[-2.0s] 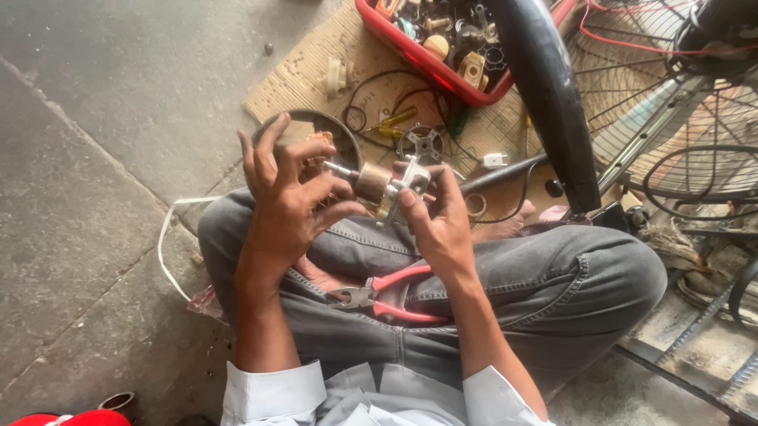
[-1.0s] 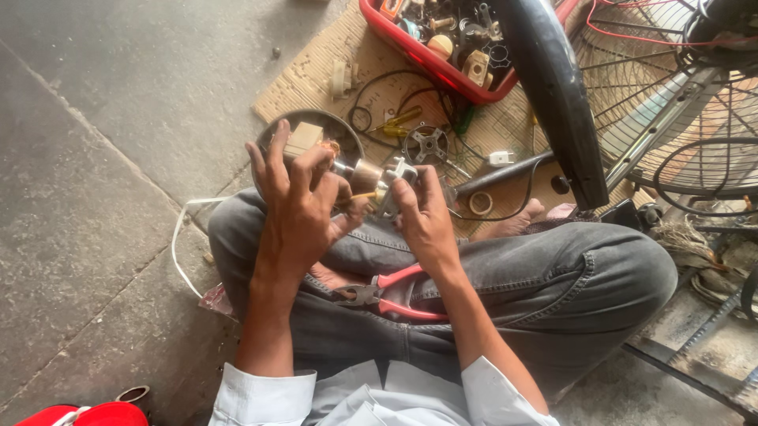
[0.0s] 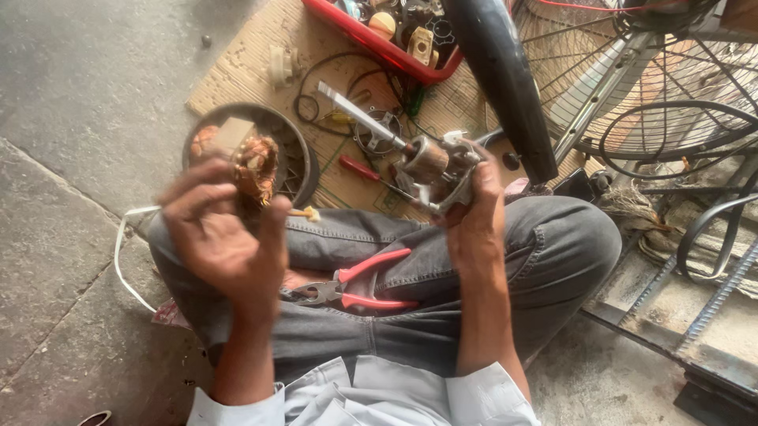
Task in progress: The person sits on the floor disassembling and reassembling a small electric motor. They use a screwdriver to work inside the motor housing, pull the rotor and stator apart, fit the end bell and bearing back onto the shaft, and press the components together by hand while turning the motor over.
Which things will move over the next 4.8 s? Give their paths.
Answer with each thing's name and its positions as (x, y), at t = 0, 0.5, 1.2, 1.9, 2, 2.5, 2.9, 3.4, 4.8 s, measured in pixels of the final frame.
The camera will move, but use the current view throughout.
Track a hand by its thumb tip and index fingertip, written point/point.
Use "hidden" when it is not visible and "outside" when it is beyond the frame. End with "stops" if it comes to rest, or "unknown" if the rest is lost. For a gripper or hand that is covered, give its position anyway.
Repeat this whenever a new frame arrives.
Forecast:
motor rotor with shaft and metal end bracket: (429, 162) (407, 200) (398, 198) (406, 181) (407, 181) (377, 201) (378, 206) (374, 205) (367, 226)
left hand: (292, 202)/(244, 185) (424, 224)/(413, 165) (419, 224)/(397, 122) (415, 253)/(372, 142) (414, 256)/(364, 143) (373, 256)/(312, 171) (375, 251)/(325, 180) (399, 258)/(334, 159) (384, 238)/(346, 210)
right hand: (484, 167)/(458, 147) (464, 182)/(401, 167) (451, 189)/(393, 173) (448, 187)/(409, 165) (447, 190)/(403, 169) (413, 208)/(436, 159) (406, 236)/(434, 174) (360, 238)/(424, 174) (318, 251)/(388, 203)

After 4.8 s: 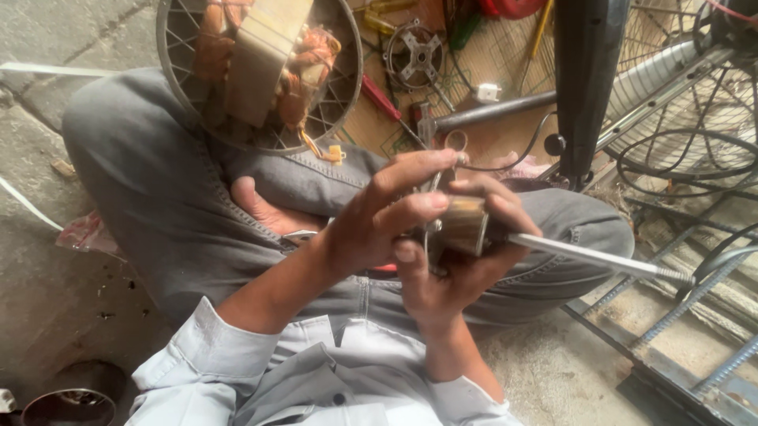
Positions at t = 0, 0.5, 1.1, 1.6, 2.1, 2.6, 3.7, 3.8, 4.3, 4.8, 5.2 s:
motor rotor with shaft and metal end bracket: (457, 224) (459, 223) (460, 239) (467, 234) (463, 234) (469, 244) (459, 229) (451, 227) (457, 202) (461, 205) (465, 196)
left hand: (450, 229)/(438, 199) (457, 250)/(439, 198) (456, 247)/(442, 244) (441, 225)/(437, 222) (454, 229)/(448, 218) (450, 235)/(446, 233) (466, 255)/(454, 175) (460, 259)/(455, 172) (456, 268)/(447, 145) (459, 279)/(460, 146) (456, 265)/(470, 148)
right hand: (406, 248)/(492, 205) (404, 246)/(493, 203) (456, 303)/(513, 201) (483, 313)/(542, 237) (465, 281)/(455, 260) (470, 282)/(477, 207) (484, 263)/(474, 188) (476, 266)/(468, 205) (494, 254)/(458, 246) (493, 239)/(481, 168) (515, 238)/(462, 213)

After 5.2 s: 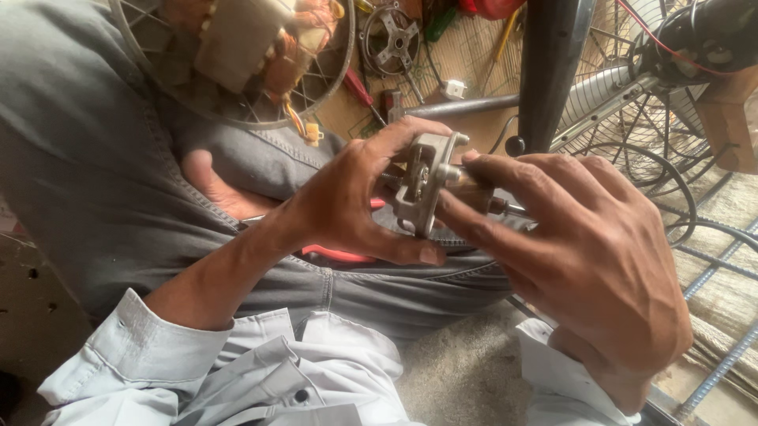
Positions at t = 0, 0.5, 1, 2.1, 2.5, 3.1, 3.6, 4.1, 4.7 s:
motor rotor with shaft and metal end bracket: (444, 187) (443, 183) (428, 182) (409, 168) (423, 163) (421, 117) (414, 115) (406, 116) (409, 126)
left hand: (433, 255)/(449, 139) (423, 248)/(450, 158) (423, 254)/(447, 145) (409, 228)/(430, 148) (421, 227)/(429, 132) (417, 164)/(412, 102) (413, 156)/(414, 104) (400, 144)/(402, 122) (413, 174)/(403, 96)
right hand: (488, 230)/(445, 203) (485, 218)/(435, 197) (448, 222)/(453, 160) (455, 209)/(427, 172) (432, 194)/(444, 138) (438, 149)/(435, 101) (422, 135)/(416, 112) (426, 153)/(415, 145) (433, 133)/(444, 109)

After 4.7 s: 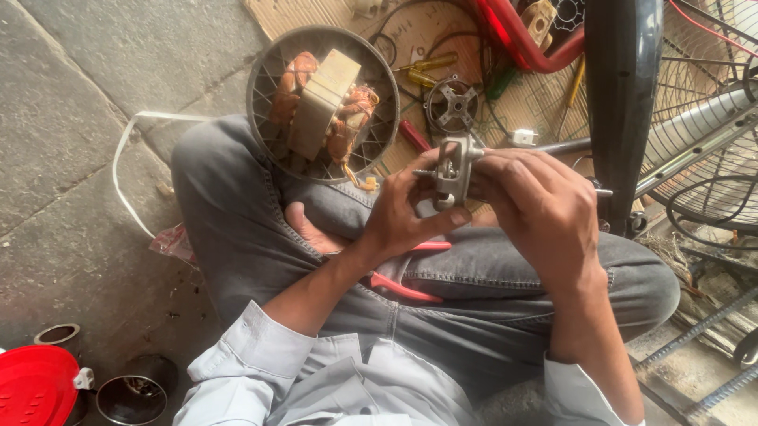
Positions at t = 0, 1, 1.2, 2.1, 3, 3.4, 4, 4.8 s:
motor rotor with shaft and metal end bracket: (456, 173) (458, 168) (452, 167) (470, 176) (463, 154) (443, 124) (433, 131) (435, 131)
motor stator with copper windings: (322, 104) (322, 104) (322, 104) (322, 104) (327, 111) (314, 121) (293, 57) (288, 57)
left hand: (464, 216)/(457, 148) (459, 215)/(454, 141) (460, 212)/(457, 142) (480, 241)/(438, 138) (376, 147)/(280, 62) (351, 143)/(292, 84) (204, 96)/outside (194, 55)/(249, 5)
right hand: (473, 177)/(480, 156) (470, 199)/(481, 158) (471, 193)/(471, 162) (499, 238)/(535, 151) (460, 168)/(462, 146) (433, 128)/(454, 121) (431, 125)/(460, 112) (425, 91)/(434, 72)

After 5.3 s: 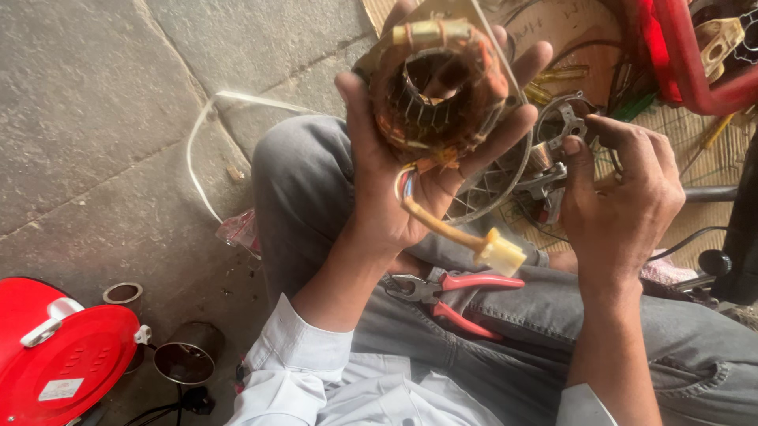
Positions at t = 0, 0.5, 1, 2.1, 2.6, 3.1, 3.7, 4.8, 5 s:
motor stator with copper windings: (434, 83) (483, 62) (513, 82) (512, 141) (503, 151) (504, 96) (503, 97) (557, 258) (528, 299)
left hand: (342, 73)/(456, 31) (403, 76)/(435, 8) (467, 112)/(453, 23) (498, 212)/(484, 116) (454, 199)/(458, 81) (422, 108)/(442, 12) (411, 124)/(458, 37) (505, 205)/(584, 197) (481, 218)/(575, 241)
right hand: (575, 141)/(591, 126) (577, 142)/(594, 127) (613, 140)/(660, 103) (582, 405)/(513, 214) outside/(750, 419) (656, 218)/(674, 212) (654, 223)/(696, 209) (540, 295)/(653, 257) (517, 328)/(639, 314)

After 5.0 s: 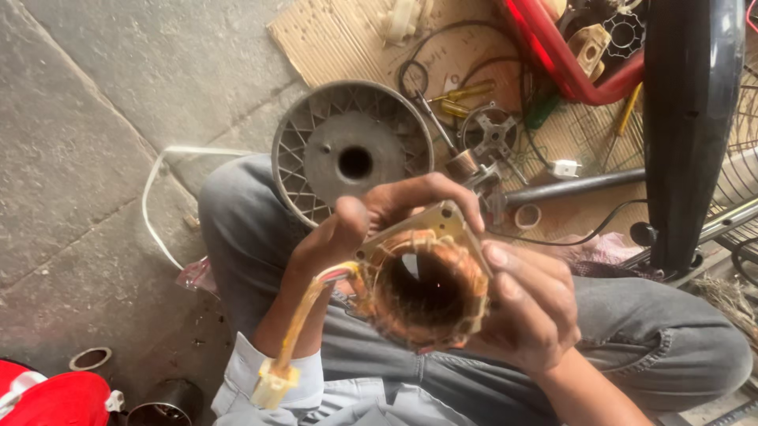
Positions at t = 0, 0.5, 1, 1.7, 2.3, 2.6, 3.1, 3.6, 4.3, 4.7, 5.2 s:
motor stator with copper windings: (422, 278) (437, 246) (464, 245) (461, 226) (466, 226) (479, 212) (473, 221) (475, 230) (462, 252) (467, 263) (440, 201)
left hand: (349, 208)/(465, 223) (333, 229)/(466, 164) (378, 307)/(466, 207) (450, 247)/(460, 166) (370, 290)/(465, 151) (436, 315)/(466, 138) (461, 315)/(463, 173) (462, 324)/(480, 185) (437, 357)/(470, 218) (433, 354)/(468, 220) (427, 280)/(439, 139)
right hand: (428, 310)/(504, 271) (426, 274)/(535, 213) (463, 257)/(548, 211) (468, 249)/(540, 193) (481, 243)/(540, 189) (486, 243)/(536, 188) (486, 242)/(503, 213) (477, 249)/(501, 245) (474, 281)/(560, 310) (473, 286)/(573, 315) (462, 278)/(516, 251)

